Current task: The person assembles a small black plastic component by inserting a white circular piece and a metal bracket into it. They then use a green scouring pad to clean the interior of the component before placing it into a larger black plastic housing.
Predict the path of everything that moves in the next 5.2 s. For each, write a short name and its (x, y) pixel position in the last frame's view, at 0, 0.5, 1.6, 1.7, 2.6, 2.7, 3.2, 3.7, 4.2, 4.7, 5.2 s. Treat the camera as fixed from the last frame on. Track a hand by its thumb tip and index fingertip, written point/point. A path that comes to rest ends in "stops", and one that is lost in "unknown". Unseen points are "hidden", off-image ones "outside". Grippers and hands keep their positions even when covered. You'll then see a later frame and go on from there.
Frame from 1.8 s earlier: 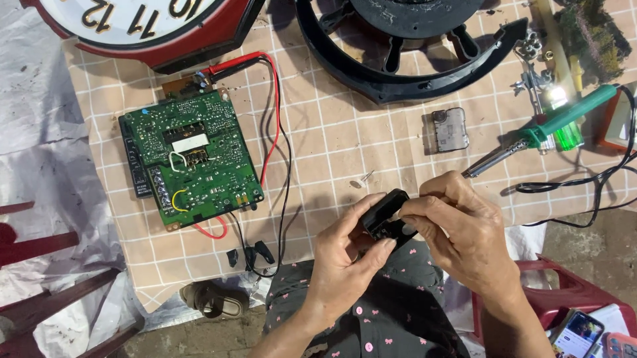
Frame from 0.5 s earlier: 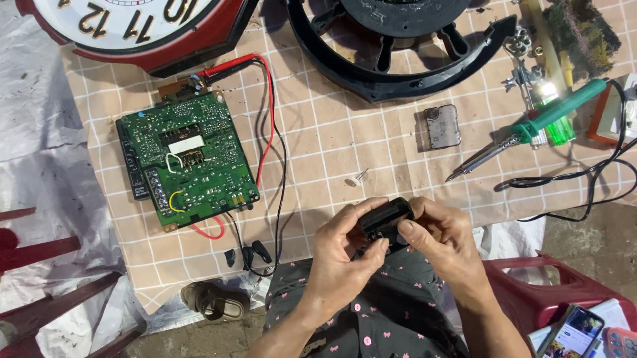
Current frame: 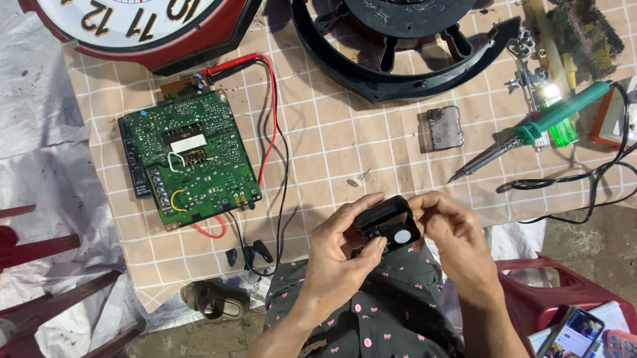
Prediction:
small black clock movement case: (388, 224) (396, 220) (324, 233) (306, 231) (334, 219) (341, 220) (362, 219) (368, 221) (369, 221) (376, 222) (376, 227)
small translucent gear with metal pin: (355, 181) (355, 181) (355, 181) (355, 181) (393, 217) (400, 229) (393, 251) (392, 249) (392, 249) (387, 234) (384, 237)
left hand: (384, 241)/(383, 196) (375, 228)/(382, 192) (316, 247)/(310, 216) (298, 245)/(297, 220) (322, 238)/(315, 201) (329, 238)/(319, 201) (352, 238)/(348, 203) (359, 240)/(354, 206) (362, 241)/(355, 207) (367, 243)/(360, 211) (362, 241)/(362, 211)
right hand: (429, 218)/(404, 209) (411, 225)/(413, 223) (368, 252)/(367, 228) (393, 237)/(391, 223) (402, 222)/(401, 216) (410, 236)/(408, 230) (398, 250)/(400, 245) (396, 249)/(400, 243) (396, 249)/(397, 243) (391, 243)/(399, 228) (399, 238)/(405, 211)

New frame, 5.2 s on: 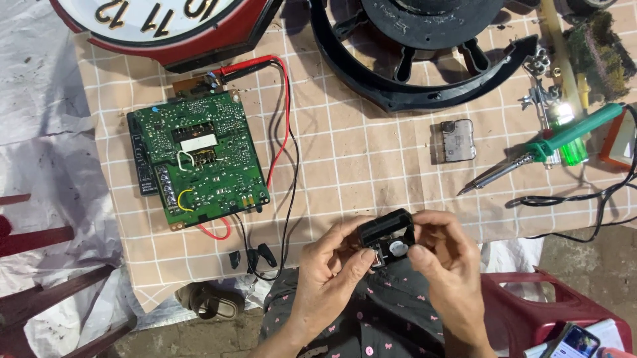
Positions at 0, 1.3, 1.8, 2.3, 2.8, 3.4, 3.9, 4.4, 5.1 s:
small black clock movement case: (387, 237) (386, 222) (380, 201) (362, 165) (359, 163) (361, 163) (356, 165) (361, 163) (364, 165)
small translucent gear with metal pin: (398, 248) (395, 232) (388, 211) (371, 173) (370, 171) (370, 171) (365, 172) (370, 170) hidden
dirty green scouring pad: (600, 57) (600, 57) (600, 57) (600, 57) (587, 63) (585, 113) (479, 173) (458, 189) (397, 172)
left hand: (374, 251)/(374, 220) (376, 242)/(372, 210) (365, 214)/(369, 189) (349, 179)/(353, 163) (346, 176)/(352, 160) (348, 178)/(354, 162) (343, 181)/(329, 156) (349, 177)/(348, 155) (366, 183)/(358, 166)
right hand: (410, 249)/(416, 222) (404, 232)/(402, 223) (401, 212)/(396, 206) (617, 115)/(605, 110) (591, 45)/(616, 30) outside (523, 151)/(512, 120) (469, 161)/(458, 143) (389, 165)/(377, 154)

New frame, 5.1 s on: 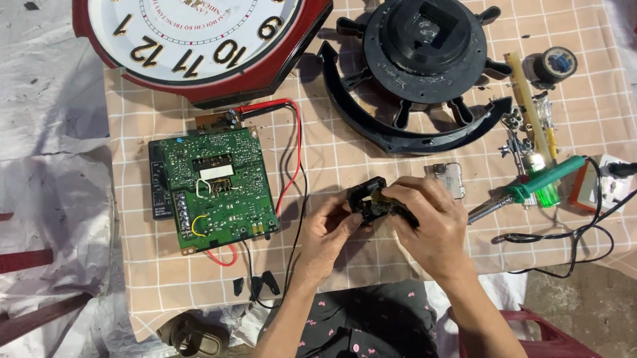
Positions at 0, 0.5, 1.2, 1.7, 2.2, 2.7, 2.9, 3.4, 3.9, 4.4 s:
dirty green scouring pad: (396, 207) (370, 201) (384, 190) (376, 196) (360, 201) (361, 199) (378, 190) (364, 199) (364, 195) (387, 189)
left hand: (369, 216)/(362, 201) (374, 216)/(367, 196) (369, 220)/(361, 201) (371, 219)/(362, 199) (365, 214)/(357, 190) (367, 213)/(359, 190) (361, 213)/(353, 192) (367, 214)/(362, 195) (370, 214)/(361, 194) (364, 212)/(356, 189)
right hand: (390, 201)/(381, 191) (380, 202)/(368, 192) (391, 194)/(379, 188) (385, 200)/(372, 191) (365, 198)/(351, 191) (370, 200)/(358, 192) (386, 196)/(372, 185) (362, 200)/(350, 191) (369, 198)/(358, 188) (387, 193)/(380, 180)

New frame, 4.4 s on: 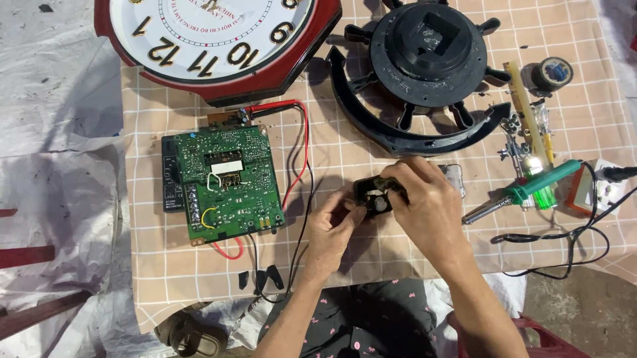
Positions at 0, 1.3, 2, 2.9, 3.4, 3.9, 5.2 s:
dirty green scouring pad: (391, 186) (430, 184) (442, 212) (444, 213) (446, 216) (438, 222) (387, 187)
right hand: (392, 189)/(385, 177) (418, 184)/(412, 168) (426, 188)/(430, 172) (451, 186)/(455, 174) (453, 188)/(447, 177) (439, 194)/(439, 189) (397, 194)/(386, 178)

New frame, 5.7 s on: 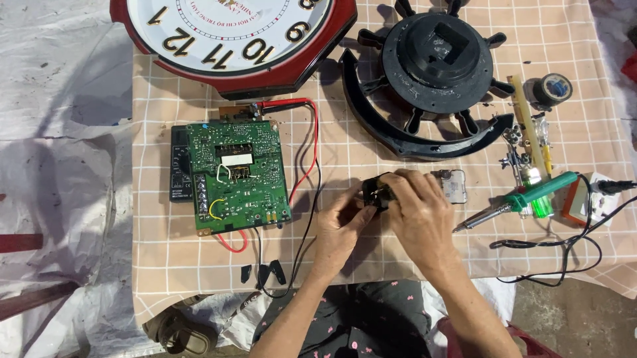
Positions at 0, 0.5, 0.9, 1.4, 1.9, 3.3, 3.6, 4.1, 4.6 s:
small black clock movement case: (375, 193) (373, 193) (374, 193) (376, 194) (380, 195) (388, 214) (385, 217) (384, 214) (392, 215)
dirty green scouring pad: (386, 192) (376, 196) (379, 197) (385, 194) (393, 190) (437, 241) (435, 245) stops
left hand: (374, 208)/(366, 183) (377, 209)/(368, 186) (382, 210)/(373, 188) (381, 211)/(370, 189) (379, 209)/(372, 189) (403, 222)/(390, 207) (398, 225)/(386, 208) (401, 224)/(384, 204) (366, 213)/(374, 222)
right hand: (401, 196)/(385, 182) (383, 197)/(371, 185) (381, 199)/(370, 187) (388, 199)/(380, 184) (396, 199)/(392, 183) (409, 227)/(421, 218) (407, 231)/(420, 223) (408, 227)/(420, 220) (411, 228)/(424, 220)

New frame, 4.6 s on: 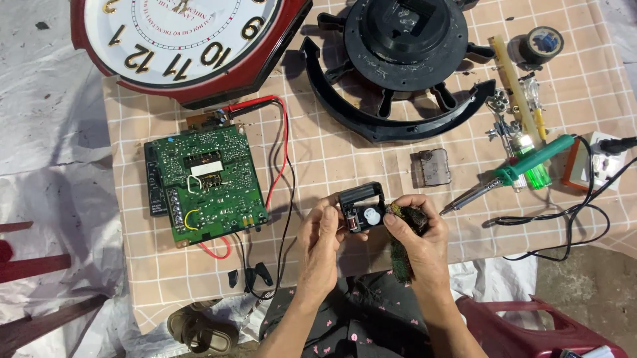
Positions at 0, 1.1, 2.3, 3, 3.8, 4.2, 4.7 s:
small black clock movement case: (362, 207) (341, 211) (331, 183) (335, 186) (330, 185) stops
small translucent gear with metal pin: (371, 216) (351, 219) (340, 189) (344, 193) (339, 191) stops
dirty green scouring pad: (406, 236) (402, 240) (596, 83) (570, 95) stops
smoky translucent plastic cover: (433, 167) (433, 167) (433, 167) (433, 167) (415, 182) (399, 182) (399, 182)
left hand: (332, 209)/(345, 217) (318, 203)/(351, 183) (308, 179)/(333, 158) (311, 182)/(337, 160) (302, 179)/(329, 160) stops
right hand: (385, 217)/(399, 208) (384, 225)/(392, 213) (608, 62)/(617, 40) (485, 146)/(483, 125) (402, 201)/(422, 161) (490, 157)/(500, 141) (502, 126)/(502, 120)

